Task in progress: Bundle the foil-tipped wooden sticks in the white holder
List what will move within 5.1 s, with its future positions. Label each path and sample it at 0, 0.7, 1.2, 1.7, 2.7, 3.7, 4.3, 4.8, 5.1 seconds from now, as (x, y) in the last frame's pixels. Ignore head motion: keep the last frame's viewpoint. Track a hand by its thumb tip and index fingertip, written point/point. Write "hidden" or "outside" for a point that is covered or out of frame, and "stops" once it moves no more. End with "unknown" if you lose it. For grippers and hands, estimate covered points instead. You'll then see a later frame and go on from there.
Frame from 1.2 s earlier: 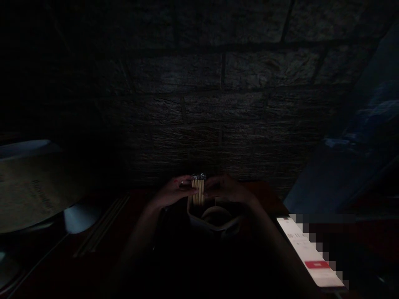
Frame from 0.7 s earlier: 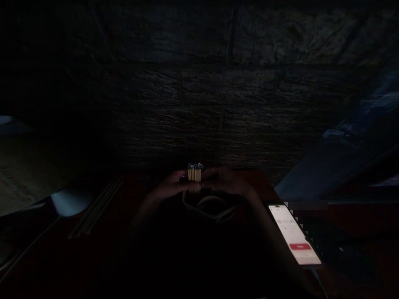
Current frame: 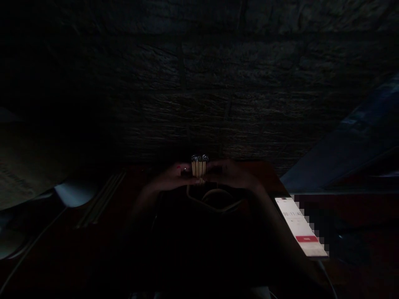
left hand: (202, 181)/(207, 171) (200, 176)/(204, 170) (202, 176)/(204, 171) (201, 176)/(205, 170) (199, 175)/(202, 169) stops

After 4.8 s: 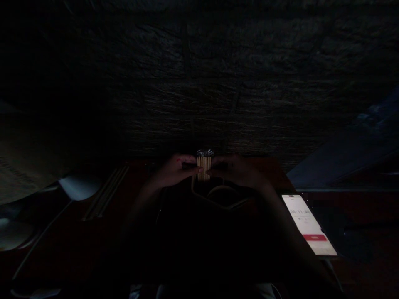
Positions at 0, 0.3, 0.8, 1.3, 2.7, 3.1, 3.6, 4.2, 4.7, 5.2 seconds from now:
left hand: (203, 169)/(206, 165) (203, 169)/(207, 165) (206, 171)/(209, 165) (207, 170)/(209, 163) (205, 169)/(209, 164) (206, 169)/(210, 163) (206, 170)/(210, 164) (172, 156)/(175, 157) (151, 171)/(155, 179) (160, 172)/(163, 177)
right hand: (209, 172)/(206, 171) (209, 173)/(205, 171) (209, 174)/(205, 171) (209, 174)/(203, 170) (208, 174)/(203, 170) (208, 174)/(202, 171) (208, 175)/(203, 171) (218, 175)/(212, 163) (214, 178)/(208, 168) (210, 178)/(205, 169)

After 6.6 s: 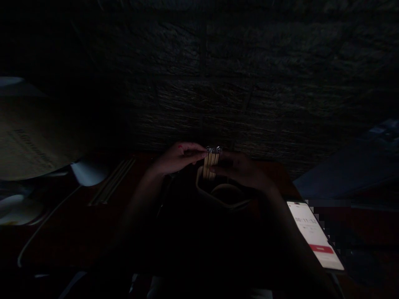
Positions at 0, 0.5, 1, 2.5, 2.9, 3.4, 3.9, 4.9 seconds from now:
left hand: (207, 155)/(209, 154) (207, 154)/(207, 155) (208, 158)/(209, 154) (212, 165)/(214, 160) (212, 165)/(215, 159) (212, 165)/(215, 160) (214, 164)/(216, 159) (213, 169)/(216, 156)
right hand: (212, 169)/(206, 160) (212, 170)/(206, 160) (216, 170)/(209, 164) (215, 169)/(212, 167) (215, 168)/(211, 166) (213, 169)/(210, 167) (215, 168)/(212, 168) (211, 169)/(209, 161)

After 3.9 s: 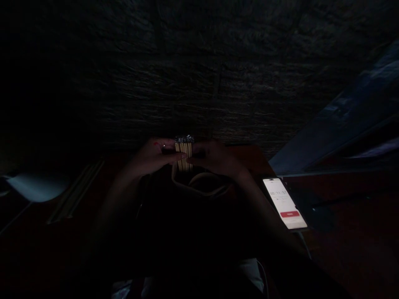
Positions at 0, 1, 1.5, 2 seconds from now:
left hand: (187, 155)/(190, 149) (187, 161)/(190, 147) (183, 157)/(185, 141) (183, 156)/(184, 144)
right hand: (189, 160)/(187, 159) (185, 161)/(182, 153) (187, 159)/(184, 154) (188, 157)/(184, 155)

